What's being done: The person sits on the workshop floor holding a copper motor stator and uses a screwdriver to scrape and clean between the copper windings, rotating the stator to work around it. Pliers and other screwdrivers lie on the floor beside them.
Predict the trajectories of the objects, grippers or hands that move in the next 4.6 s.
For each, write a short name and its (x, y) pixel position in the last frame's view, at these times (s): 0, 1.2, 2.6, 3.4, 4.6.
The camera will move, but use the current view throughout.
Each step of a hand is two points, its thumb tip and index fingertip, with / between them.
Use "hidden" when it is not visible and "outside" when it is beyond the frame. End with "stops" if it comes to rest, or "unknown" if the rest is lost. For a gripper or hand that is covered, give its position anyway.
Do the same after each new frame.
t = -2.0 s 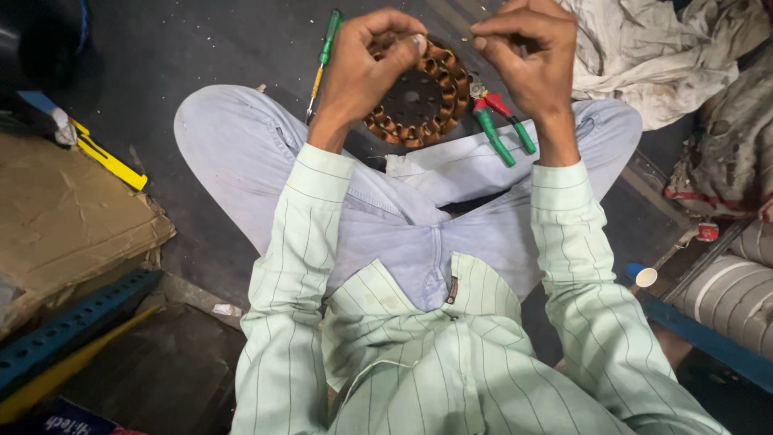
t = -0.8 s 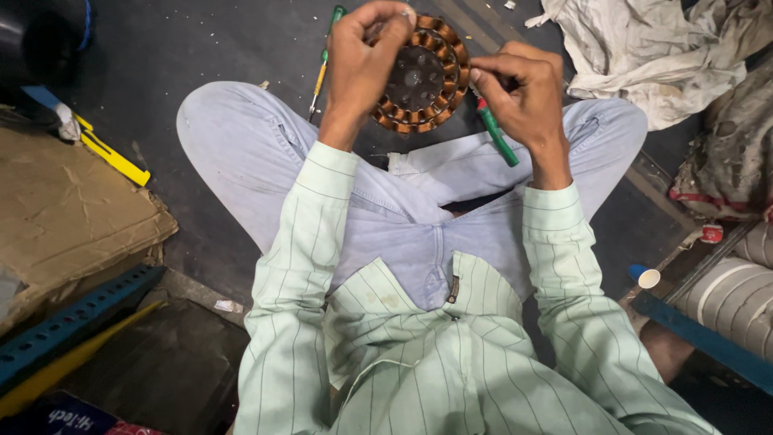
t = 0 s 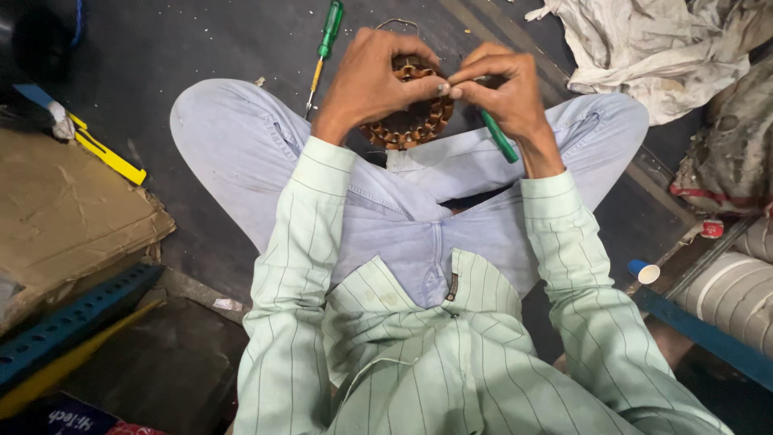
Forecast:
copper-wound motor stator: (405, 99) (426, 77) (431, 65) stops
green-handled screwdriver: (321, 57) (321, 57) (321, 57) (321, 57) (363, 51)
left hand: (443, 88)/(431, 66) (427, 76)/(416, 42) (427, 60)/(421, 57) (425, 58)/(420, 60) (374, 39)/(351, 19)
right hand: (451, 92)/(451, 79) (430, 51)/(439, 40) (436, 48)/(432, 38) (432, 51)/(429, 46) (423, 54)/(420, 47)

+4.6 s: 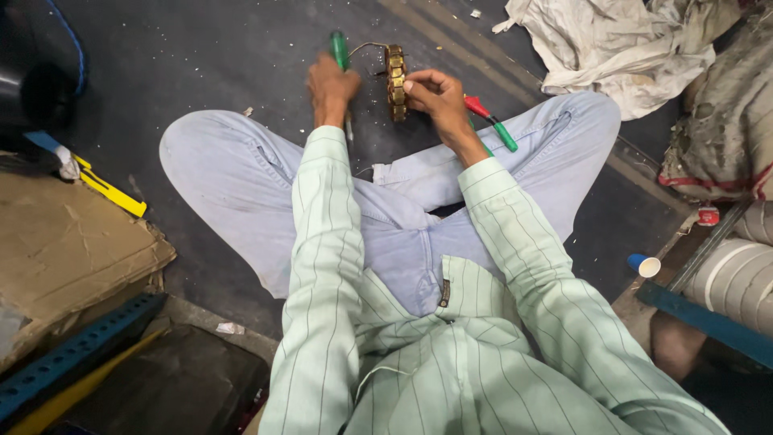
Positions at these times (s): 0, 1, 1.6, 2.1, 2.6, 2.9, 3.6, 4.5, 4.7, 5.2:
copper-wound motor stator: (395, 82) (403, 86) (400, 71) (399, 71) (396, 68) (401, 70) (398, 67) (407, 72) stops
green-handled screwdriver: (343, 75) (411, 48) (477, 26) (462, 24) (453, 26) (429, 42) (456, 23) (458, 18) (435, 29) (435, 37)
left hand: (355, 64)/(332, 48) (422, 37)/(409, 21) (423, 97)/(404, 19) (421, 95)/(401, 25) (421, 92)/(400, 20) (425, 92)/(405, 21) (423, 92)/(406, 22) (427, 99)/(412, 25) (430, 93)/(411, 21) (425, 94)/(414, 28)
right hand: (399, 73)/(396, 67) (414, 78)/(407, 53) (452, 37)/(462, 18) (435, 39)/(446, 24) (438, 39)/(446, 25) (424, 51)/(432, 32) (441, 31)/(452, 17) (437, 26)/(444, 17) (420, 33)/(426, 14) (418, 37)/(426, 25)

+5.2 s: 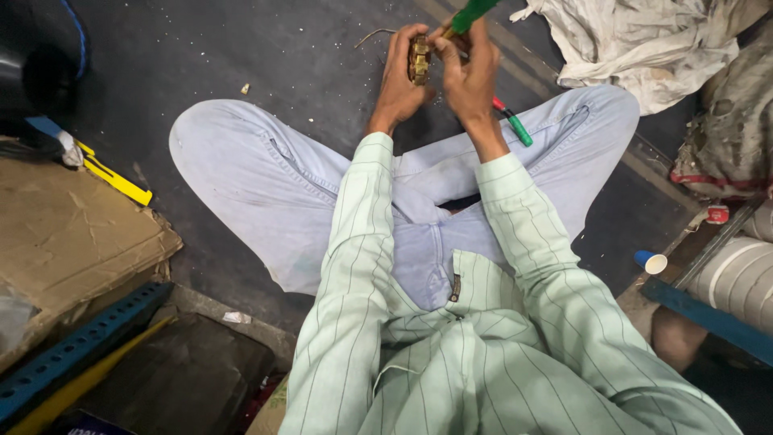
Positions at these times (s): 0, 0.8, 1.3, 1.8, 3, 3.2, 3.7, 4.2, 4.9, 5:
copper-wound motor stator: (419, 60) (418, 62) (417, 61) (417, 60) (426, 74) (422, 66) (414, 64) (398, 61) (409, 62) (410, 62)
green-handled screwdriver: (455, 27) (481, 11) (457, 11) hidden (510, 32) (520, 38) (483, 43) (505, 34) (498, 37) (488, 42)
left hand: (437, 83)/(429, 14) (436, 89)/(427, 18) (437, 86)/(427, 17) (438, 89)/(429, 18) (446, 103)/(429, 37) (441, 97)/(427, 26) (433, 96)/(423, 24) (436, 84)/(412, 18) (435, 89)/(416, 17) (436, 90)/(418, 18)
right hand: (435, 24)/(443, 11) (465, 2)/(465, 3) (451, 1)/(454, 3) outside/(475, 8) (477, 35)/(485, 19) (483, 43)/(490, 33) (452, 47)/(455, 42) (474, 19)/(483, 10) (463, 41)/(472, 30) (457, 45)/(463, 35)

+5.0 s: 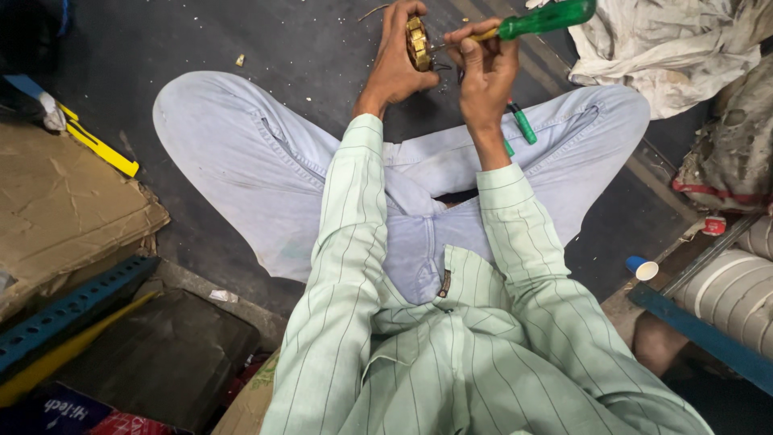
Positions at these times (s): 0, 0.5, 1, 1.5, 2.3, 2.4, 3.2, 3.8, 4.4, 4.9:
copper-wound motor stator: (417, 45) (426, 47) (427, 50) (435, 54) (431, 52) (426, 49) (429, 53) (442, 55) (423, 45) (428, 51)
green-handled screwdriver: (500, 30) (485, 26) (524, 25) (471, 16) (509, 33) (528, 28) (505, 51) (489, 68) (487, 79) (500, 39)
left hand: (441, 77)/outside (450, 79)/(437, 1) (448, 82)/(441, 4) (448, 82)/(445, 0) (456, 84)/outside (458, 82)/outside (461, 90)/outside (460, 76)/(459, 6) (455, 66)/outside (453, 80)/outside
right hand: (468, 30)/(475, 20) (459, 32)/(461, 22) (488, 26)/(497, 21) (454, 17)/(460, 6) (480, 23)/(489, 17) (492, 20)/(502, 11) outside (459, 39)/(464, 41) (463, 61)/(468, 64) (464, 32)/(473, 33)

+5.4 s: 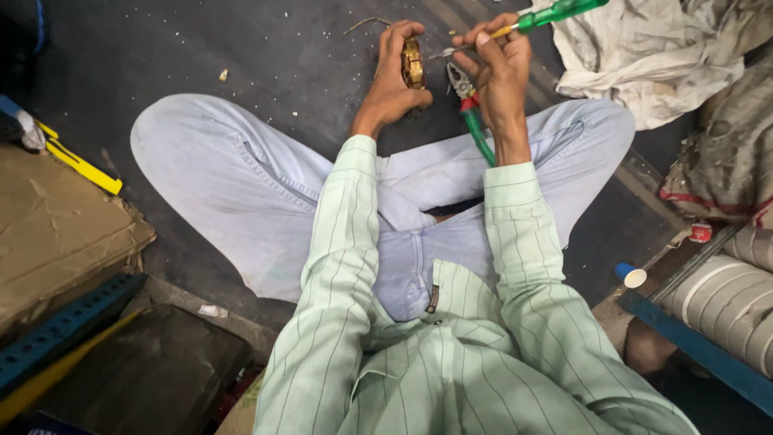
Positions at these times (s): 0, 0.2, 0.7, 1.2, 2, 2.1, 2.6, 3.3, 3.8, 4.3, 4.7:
copper-wound motor stator: (412, 63) (415, 62) (420, 68) (401, 60) (423, 63) (426, 65) (428, 63) (394, 67) stops
green-handled screwdriver: (517, 24) (491, 30) (464, 46) (527, 23) (522, 18) (509, 24) (495, 37) (435, 47) (415, 40) (444, 48) (417, 48)
left hand: (437, 94)/(426, 17) (451, 77)/(425, 16) (440, 68)/(425, 26) (423, 71)/(403, 16) (448, 81)/(425, 13) (452, 73)/(425, 10) (464, 84)/(420, 3) (430, 75)/(382, 4) (419, 65)/(382, 4) (433, 74)/(380, 10) (412, 60)/(378, 3)
right hand: (479, 26)/(489, 16) (459, 44)/(459, 37) (440, 49)/(436, 43) (490, 13)/(495, 6) (483, 16)/(487, 11) (460, 22)/(461, 20) (466, 31)/(471, 25) (415, 54)/(419, 48) (399, 46)/(414, 35) (426, 45)/(435, 45) (400, 56)/(410, 51)

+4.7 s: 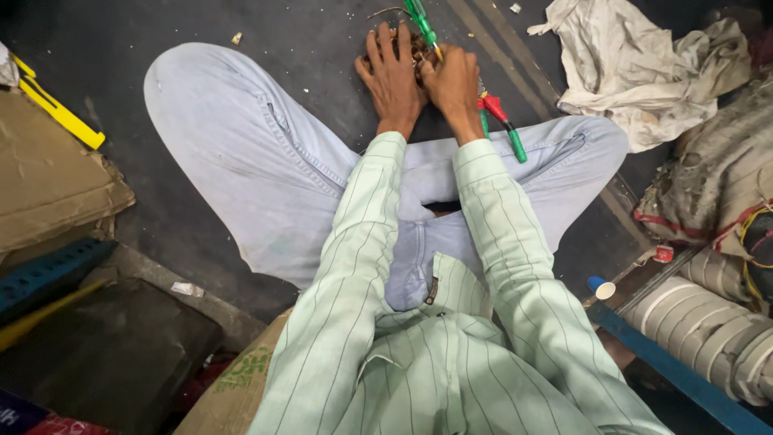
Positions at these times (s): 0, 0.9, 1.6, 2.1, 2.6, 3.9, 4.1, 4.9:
copper-wound motor stator: (405, 60) (411, 41) (433, 58) (434, 60) (447, 67) (443, 65) stops
green-handled screwdriver: (434, 45) (509, 45) (531, 53) (506, 53) hidden (558, 52) (553, 30) (520, 38)
left hand: (425, 57)/outside (449, 46)/outside (404, 13)/(456, 2) (409, 15)/(458, 4) (425, 34)/(475, 19) (415, 41)/(467, 26) (413, 45)/(468, 31) (424, 46)/(468, 3)
right hand: (416, 50)/(426, 47) (524, 9)/(503, 5) (500, 46)/(500, 33) (475, 40)/(478, 27) outside (531, 45)/(519, 36) (513, 29)/(503, 26) (490, 44)/(488, 31)

